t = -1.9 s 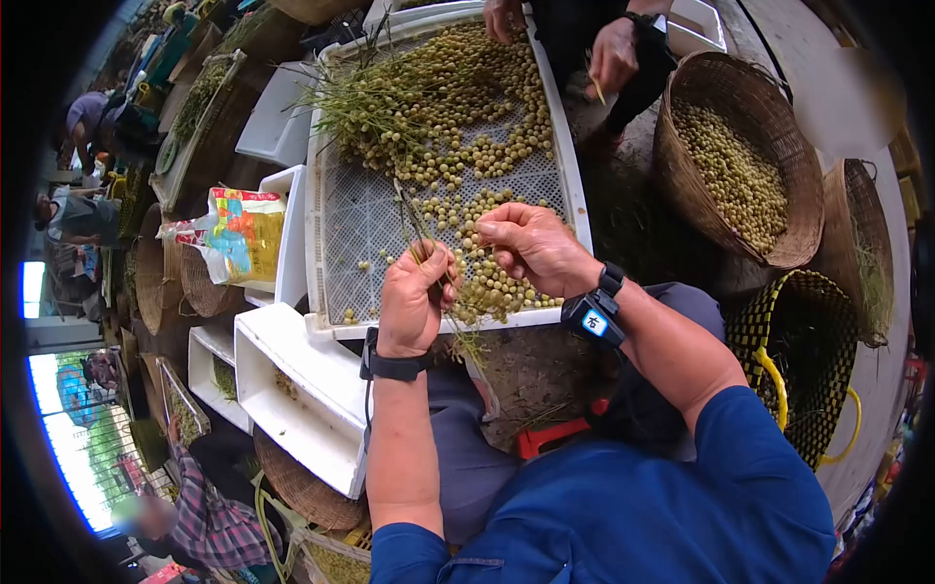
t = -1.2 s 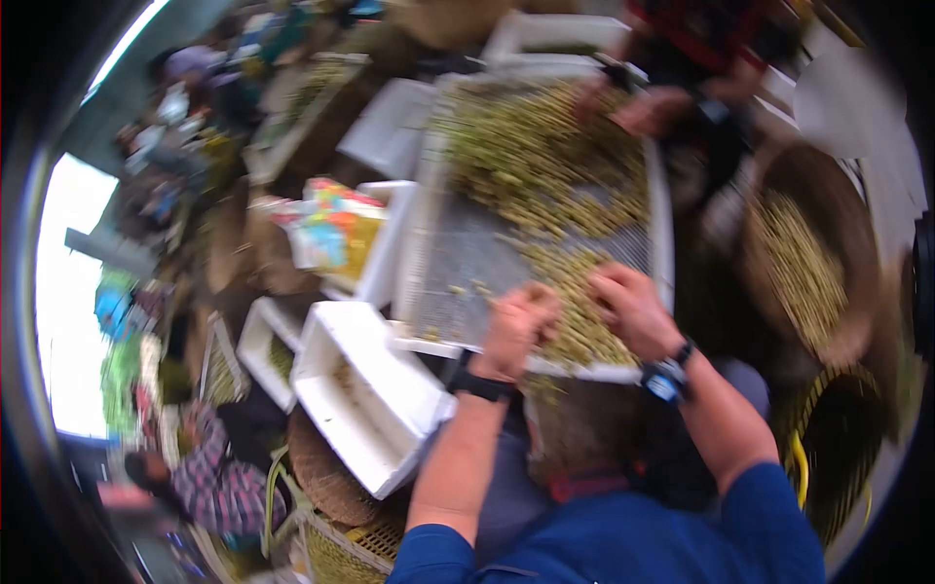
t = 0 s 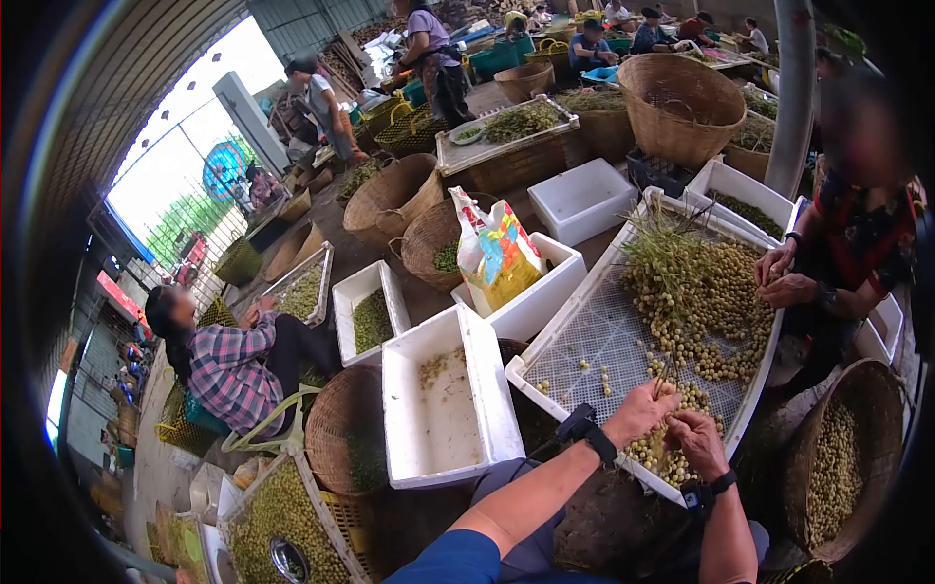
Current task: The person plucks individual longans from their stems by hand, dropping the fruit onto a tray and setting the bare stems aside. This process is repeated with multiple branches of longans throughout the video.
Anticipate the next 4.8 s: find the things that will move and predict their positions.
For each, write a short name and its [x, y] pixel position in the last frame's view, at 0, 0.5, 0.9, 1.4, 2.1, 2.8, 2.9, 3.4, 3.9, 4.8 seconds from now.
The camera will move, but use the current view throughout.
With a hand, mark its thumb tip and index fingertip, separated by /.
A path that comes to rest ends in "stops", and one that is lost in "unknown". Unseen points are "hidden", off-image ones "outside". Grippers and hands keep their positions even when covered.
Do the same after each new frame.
longan branch with green stems: [654, 428] [654, 425] [658, 434] [659, 411] [652, 417] [660, 414] [660, 413] [661, 407] [649, 402] [645, 396]
left hand: [680, 392]/[674, 399] [679, 396]/[669, 408] [690, 413]/[693, 413] [679, 396]/[677, 403] [667, 380]/[666, 401] [678, 401]/[678, 404] [675, 398]/[674, 402] [674, 394]/[674, 398] [660, 378]/[660, 380] [654, 376]/[653, 379]
right hand: [674, 417]/[669, 427] [674, 431]/[673, 431] [683, 414]/[673, 413] [704, 408]/[700, 405] [700, 409]/[695, 404] [684, 423]/[678, 420] [683, 423]/[676, 419] [686, 418]/[679, 414] [699, 413]/[694, 406] [704, 408]/[698, 403]

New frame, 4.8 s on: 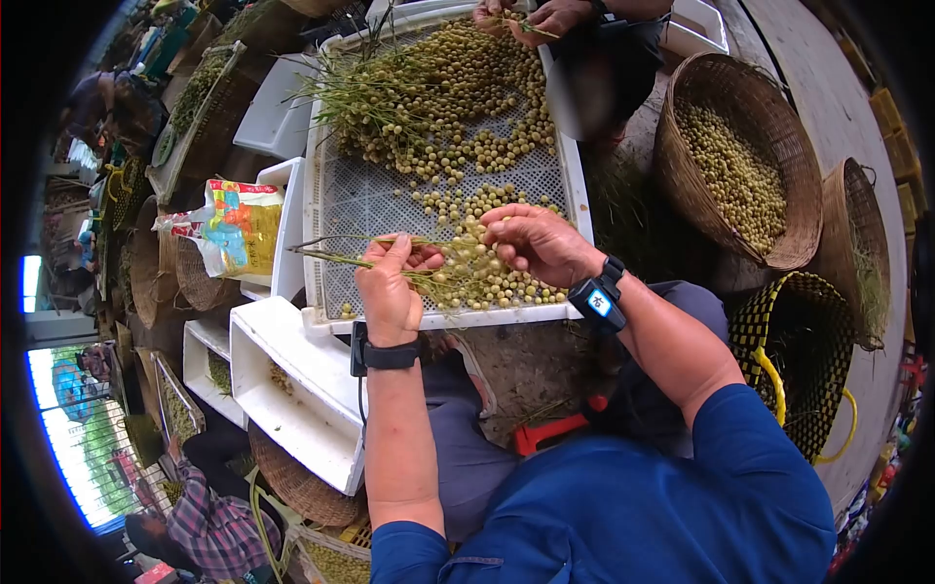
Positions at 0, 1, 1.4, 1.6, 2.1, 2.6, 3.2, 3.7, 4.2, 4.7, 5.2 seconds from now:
longan branch with green stems: [412, 264] [420, 268] [421, 262] [405, 261] [422, 264] [424, 275] [429, 274] [427, 271] [436, 258] [345, 262] [416, 272]
left hand: [403, 236]/[406, 238] [422, 234]/[423, 239] [412, 232]/[415, 235] [395, 230]/[397, 233] [419, 234]/[423, 235] [392, 233]/[402, 230] [384, 228]/[400, 227] [370, 233]/[382, 230] [387, 235]/[392, 225] [292, 248]/[305, 238] [372, 235]/[380, 229]
right hand: [496, 222]/[486, 220] [476, 257]/[466, 253] [492, 228]/[489, 219] [497, 216]/[496, 209] [477, 236]/[479, 245] [485, 247]/[466, 237] [501, 225]/[477, 246] [497, 244]/[479, 245] [521, 233]/[519, 234] [421, 342]/[413, 327] [470, 287]/[461, 244]

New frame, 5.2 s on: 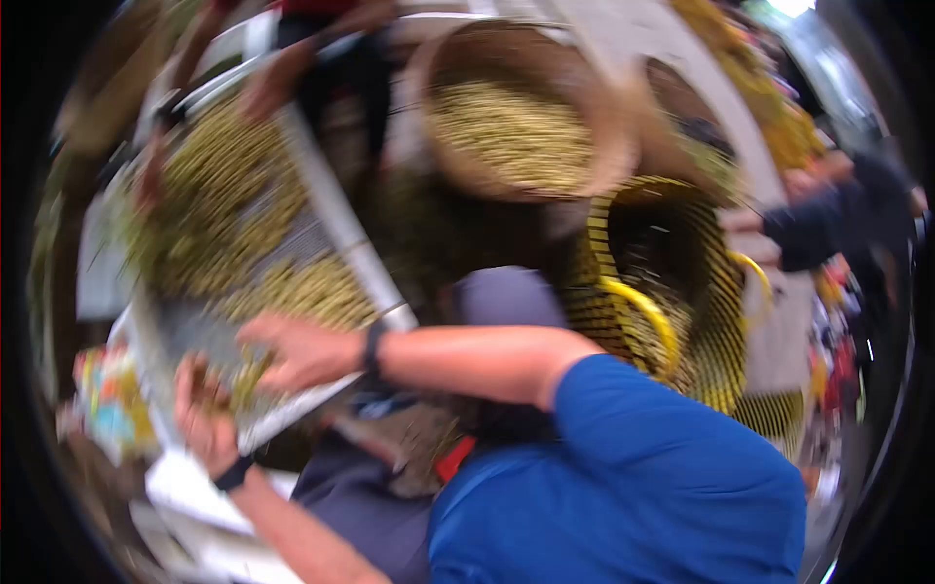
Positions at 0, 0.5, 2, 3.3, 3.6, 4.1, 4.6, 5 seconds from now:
longan branch with green stems: [234, 383] [275, 366] [216, 367] [199, 368] [196, 375] [203, 375] [214, 375] [232, 372]
left hand: [183, 367]/[189, 358] [248, 346]/[250, 314] [223, 338]/[232, 339] [201, 340]/[207, 342] [181, 350]/[188, 352] [182, 353]/[190, 344] [206, 358]/[204, 320] [215, 342]/[213, 314]
right hand: [270, 379]/[248, 342] [283, 343]/[281, 353] [271, 367]/[280, 367] [269, 340]/[277, 346] [282, 316]/[286, 321] [342, 369]/[334, 366] [255, 338]/[250, 340] [259, 345]/[252, 360]

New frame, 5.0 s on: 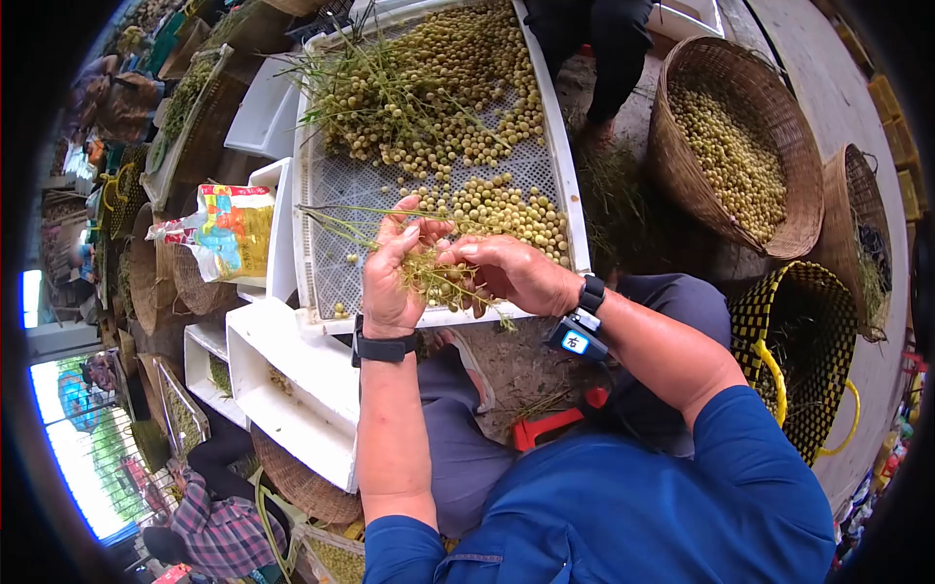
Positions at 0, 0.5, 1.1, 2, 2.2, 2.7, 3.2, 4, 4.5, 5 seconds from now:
longan branch with green stems: [413, 263] [408, 257] [404, 260] [397, 259] [390, 256] [393, 259] [435, 239] [470, 370] [493, 403] [521, 386]
left hand: [410, 228]/[417, 201] [418, 226]/[422, 206] [386, 229]/[394, 210] [385, 232]/[395, 222] [372, 233]/[384, 223] [376, 234]/[390, 225] [408, 220]/[426, 215] [448, 358]/[476, 338] [514, 388]/[520, 383] [539, 367]/[539, 366]
right hand: [464, 250]/[443, 261] [451, 283]/[449, 287] [463, 279]/[456, 285] [453, 291]/[464, 295] [460, 294]/[470, 290] [462, 261]/[472, 276] [466, 289]/[458, 247] [532, 316]/[510, 325] [552, 361]/[526, 365] [573, 363]/[546, 361]

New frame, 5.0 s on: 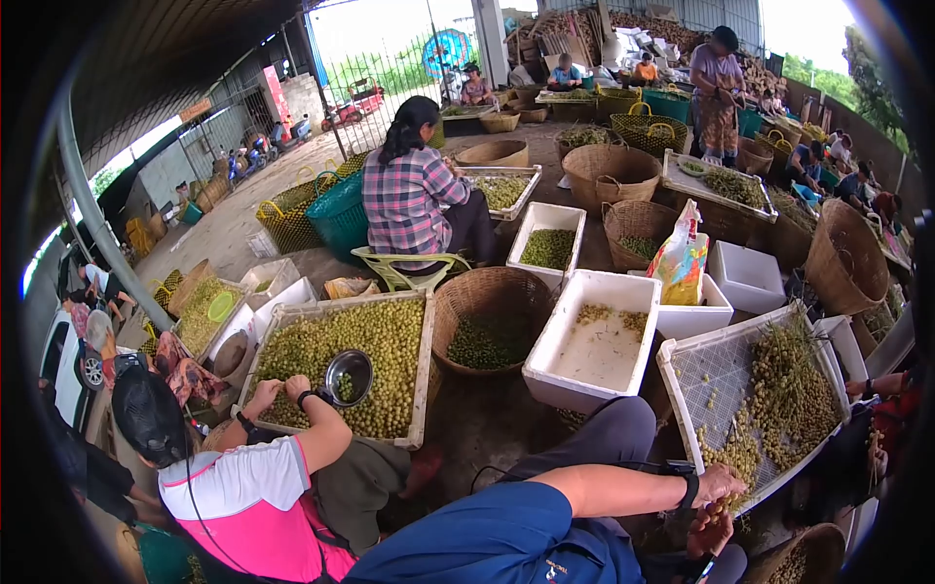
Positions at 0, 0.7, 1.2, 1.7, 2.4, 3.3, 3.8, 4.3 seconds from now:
longan branch with green stems: [722, 486] [721, 478] [749, 425] [764, 417] [764, 415] [758, 407] [756, 399] [760, 421]
left hand: [744, 486]/[735, 490] [739, 479]/[736, 482] [758, 425]/[751, 434] [770, 414]/[763, 423] [772, 409]/[766, 416] [767, 400]/[760, 409] [766, 391]/[759, 399] [767, 429]/[761, 435]
right hand: [727, 511]/[722, 499] [723, 503]/[720, 492] [765, 460]/[763, 465] [776, 447]/[773, 450] [775, 453]/[769, 453] [771, 451]/[768, 448] [775, 459]/[777, 455] [765, 447]/[769, 445]

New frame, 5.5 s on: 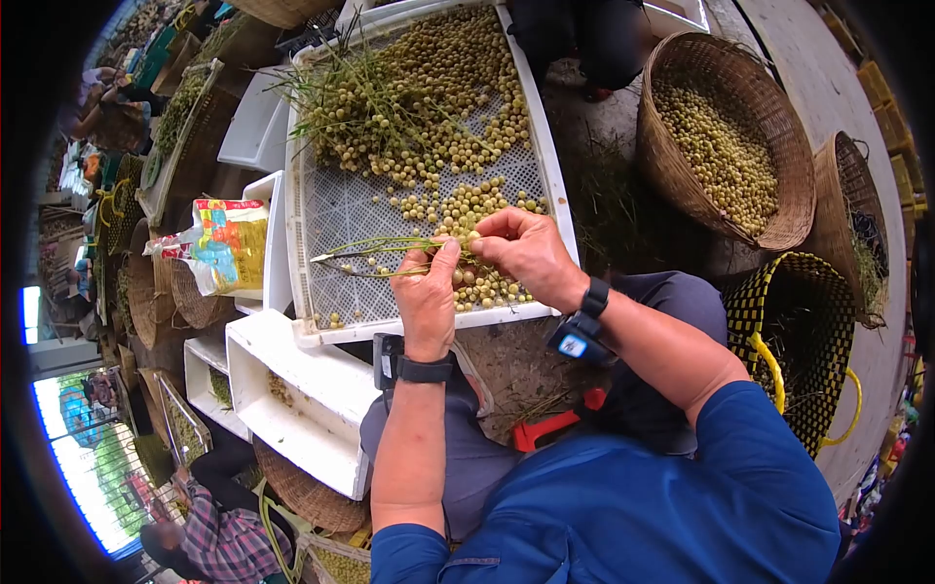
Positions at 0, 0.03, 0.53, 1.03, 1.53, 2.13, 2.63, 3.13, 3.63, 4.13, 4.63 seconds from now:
longan branch with green stems: [415, 250] [415, 250] [409, 250] [394, 252] [412, 242] [438, 253] [408, 285] [399, 308] [426, 304] [436, 299] [416, 278]
left hand: [452, 243]/[456, 240] [450, 243]/[453, 241] [446, 247]/[451, 242] [388, 238]/[393, 243] [415, 236]/[420, 233] [453, 248]/[452, 246] [408, 262]/[413, 278] [390, 291]/[387, 307] [423, 293]/[420, 296] [421, 284]/[422, 286] [414, 264]/[417, 271]
right hand: [475, 244]/[477, 236] [474, 245]/[475, 237] [475, 248]/[474, 239] [488, 251]/[488, 231] [478, 237]/[469, 252] [487, 230]/[480, 236] [469, 230]/[462, 245] [447, 280]/[432, 286] [487, 280]/[470, 288] [480, 289]/[474, 294] [477, 277]/[496, 303]

